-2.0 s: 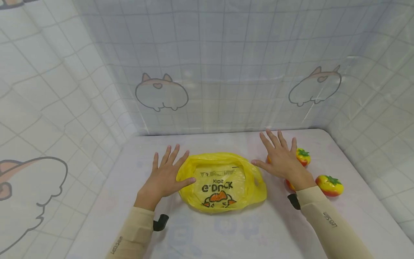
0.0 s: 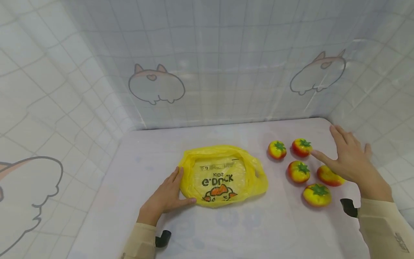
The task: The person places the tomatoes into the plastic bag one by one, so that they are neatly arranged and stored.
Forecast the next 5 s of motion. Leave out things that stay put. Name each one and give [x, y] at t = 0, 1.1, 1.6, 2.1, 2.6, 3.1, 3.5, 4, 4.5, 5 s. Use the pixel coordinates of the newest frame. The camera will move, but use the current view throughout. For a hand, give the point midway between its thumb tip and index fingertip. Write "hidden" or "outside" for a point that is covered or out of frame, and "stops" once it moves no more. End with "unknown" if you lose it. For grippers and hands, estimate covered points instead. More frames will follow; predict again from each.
yellow-red toy tomato: [331, 176] [331, 176] [331, 176] [330, 174] [330, 174] [331, 174] [332, 174] [332, 174] [335, 171] [337, 166]
right hand: [319, 139] [336, 160] [336, 169] [331, 174] [330, 173] [330, 174] [332, 173] [333, 173] [336, 171] [337, 166]

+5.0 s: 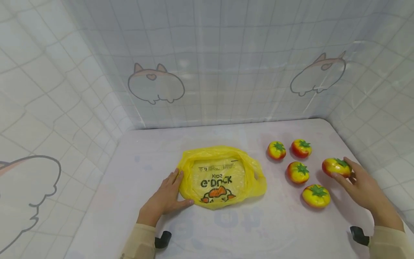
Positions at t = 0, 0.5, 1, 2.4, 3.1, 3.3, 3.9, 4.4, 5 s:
yellow-red toy tomato: [336, 168] [336, 164] [335, 161] [330, 150] [317, 147] [315, 147] [305, 147] [301, 147] [300, 145]
right hand: [336, 167] [335, 165] [334, 161] [328, 150] [315, 147] [313, 147] [304, 146] [299, 146] [298, 145]

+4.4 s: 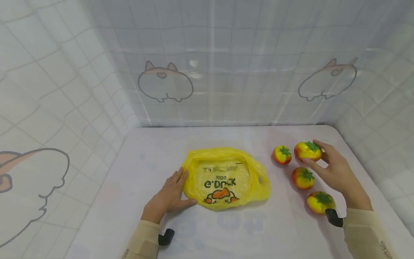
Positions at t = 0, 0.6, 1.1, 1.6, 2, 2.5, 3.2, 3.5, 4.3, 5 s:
yellow-red toy tomato: [308, 152] [307, 150] [300, 148] [293, 146] [287, 144] [272, 144] [262, 141] [250, 141] [235, 148] [219, 152]
right hand: [306, 151] [305, 150] [297, 149] [291, 146] [285, 144] [269, 143] [258, 141] [247, 142] [230, 149] [215, 152]

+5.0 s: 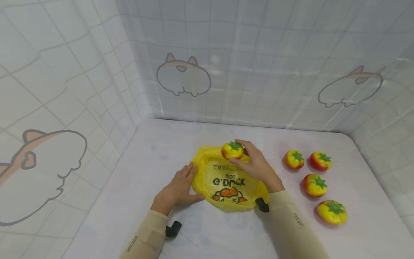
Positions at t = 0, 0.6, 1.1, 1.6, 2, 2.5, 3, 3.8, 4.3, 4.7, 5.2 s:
yellow-red toy tomato: [232, 151] [222, 154] [217, 158] [215, 162] [215, 163] [216, 164] stops
right hand: [228, 151] [216, 153] [211, 158] [209, 163] [209, 164] [209, 164] [212, 165] [224, 167] [236, 166] [249, 167] [274, 164]

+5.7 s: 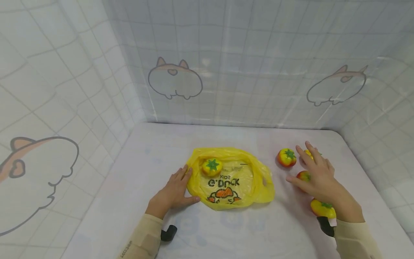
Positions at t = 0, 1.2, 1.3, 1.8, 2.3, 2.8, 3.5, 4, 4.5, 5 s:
yellow-red toy tomato: [323, 208] [323, 208] [323, 208] [323, 208] [323, 205] [323, 205] [318, 197] [310, 187] [297, 177] [288, 170]
right hand: [288, 163] [313, 192] [314, 195] [314, 201] [317, 203] [315, 203] [310, 197] [302, 188] [288, 176] [280, 170]

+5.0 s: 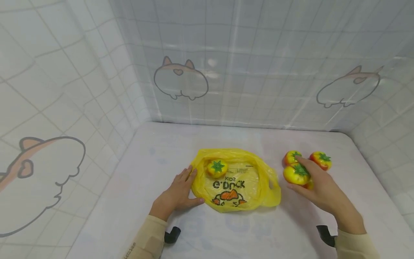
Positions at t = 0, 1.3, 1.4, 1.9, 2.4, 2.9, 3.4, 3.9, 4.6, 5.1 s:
yellow-red toy tomato: [296, 174] [256, 162] [254, 162] [247, 162] [242, 165] [235, 166] stops
right hand: [287, 173] [248, 161] [245, 161] [238, 163] [234, 165] [227, 167] [226, 170] [228, 168] [244, 160] [262, 159]

